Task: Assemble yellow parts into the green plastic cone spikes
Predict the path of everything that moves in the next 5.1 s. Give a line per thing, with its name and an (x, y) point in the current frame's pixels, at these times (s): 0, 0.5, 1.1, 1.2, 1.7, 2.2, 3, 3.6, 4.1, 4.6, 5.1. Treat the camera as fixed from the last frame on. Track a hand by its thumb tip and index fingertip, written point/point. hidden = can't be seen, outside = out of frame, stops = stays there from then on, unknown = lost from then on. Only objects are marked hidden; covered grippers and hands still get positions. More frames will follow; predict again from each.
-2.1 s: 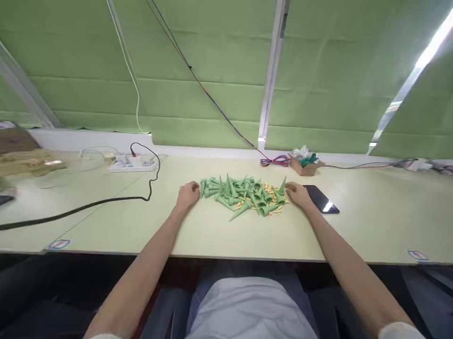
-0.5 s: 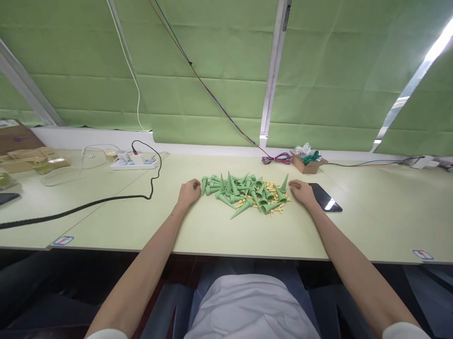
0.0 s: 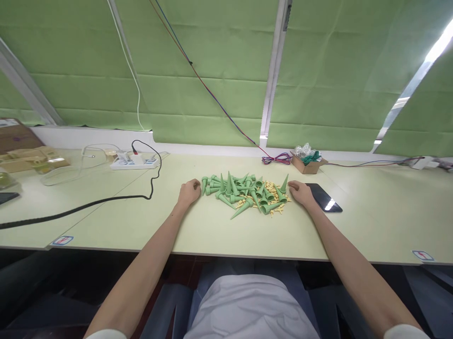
green plastic cone spike: (242, 209) (242, 209) (242, 209) (242, 209) (247, 205) (245, 200) (245, 205) (246, 207) (250, 209) (247, 215) (248, 214)
small yellow plastic part: hidden hidden hidden hidden hidden hidden hidden (270, 188) (272, 184) (255, 183) (252, 191)
left hand: (198, 188)/(201, 186) (199, 188)/(202, 185) (216, 185)/(219, 182) (236, 198)/(239, 196) (250, 207)/(253, 202) (250, 199)/(251, 194) (249, 192)/(245, 188) (251, 195)/(247, 191) (252, 196)/(246, 203) (252, 198)/(242, 209) (251, 196)/(251, 195)
right hand: (292, 188)/(287, 184) (290, 189)/(285, 185) (292, 188)/(287, 185) (292, 188)/(287, 186) (293, 188)/(288, 186) (300, 182)/(299, 178) (271, 189)/(269, 187) (272, 189)/(270, 191) (273, 183)/(270, 186) (258, 181)/(255, 186) (255, 188)/(253, 193)

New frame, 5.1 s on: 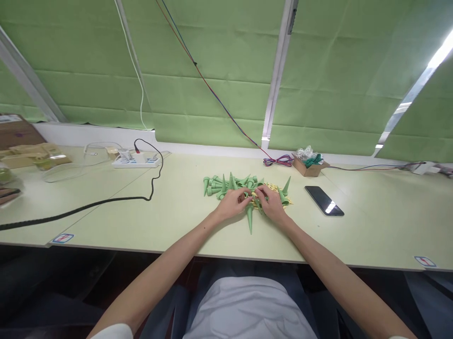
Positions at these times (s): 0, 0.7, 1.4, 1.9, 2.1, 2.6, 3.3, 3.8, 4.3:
left hand: (252, 198)/(253, 197) (252, 197)/(253, 199) (250, 190)/(250, 193) (249, 190)/(250, 197) (249, 194)/(250, 199) (254, 205)/(251, 209) stops

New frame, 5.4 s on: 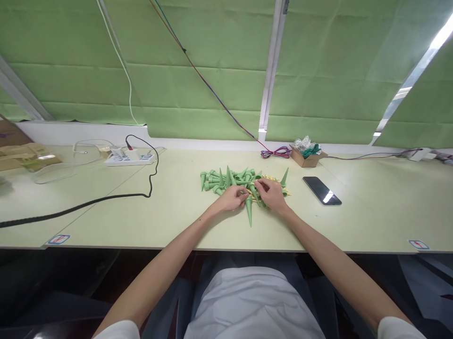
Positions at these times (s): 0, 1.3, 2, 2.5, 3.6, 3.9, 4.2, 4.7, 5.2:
green plastic cone spike: (249, 208) (249, 208) (249, 199) (250, 198) (250, 198) (249, 199) (248, 201) (249, 201) (249, 194)
left hand: (251, 195)/(249, 201) (253, 196)/(246, 203) (250, 185)/(245, 193) (249, 182)/(244, 189) (251, 185)/(246, 192) (250, 185)/(246, 192) (251, 186)/(247, 193) (251, 186)/(248, 193) (247, 180)/(245, 180)

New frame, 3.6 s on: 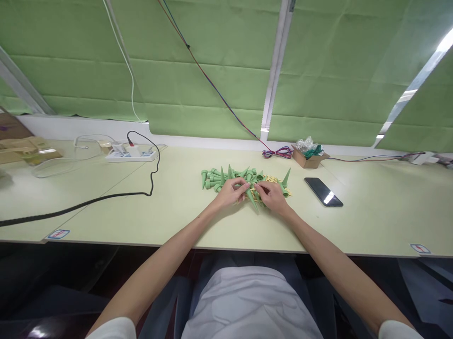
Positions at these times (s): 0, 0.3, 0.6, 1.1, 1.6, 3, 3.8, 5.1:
green plastic cone spike: (252, 198) (251, 199) (250, 201) (250, 201) (251, 193) (253, 186) stops
left hand: (253, 184)/(248, 191) (252, 184)/(248, 192) (253, 185)/(249, 193) (253, 186)/(249, 192) (249, 180)/(247, 179) (250, 178)/(252, 199) (251, 180)/(253, 200) (254, 194)/(253, 184)
right hand: (254, 184)/(259, 195) (254, 185)/(260, 196) (254, 186)/(260, 197) (254, 187)/(259, 196) (256, 183)/(259, 193) (261, 180)/(262, 189) stops

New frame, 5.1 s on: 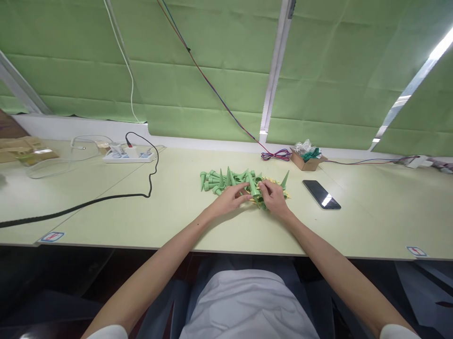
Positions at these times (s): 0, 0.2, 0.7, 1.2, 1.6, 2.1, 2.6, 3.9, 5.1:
left hand: (252, 196)/(252, 187) (251, 196)/(251, 186) (253, 189)/(251, 196) (253, 191)/(250, 195) (252, 194)/(251, 193) (251, 191)/(252, 184) (250, 184)/(249, 201) (254, 194)/(248, 195) (250, 186)/(247, 192)

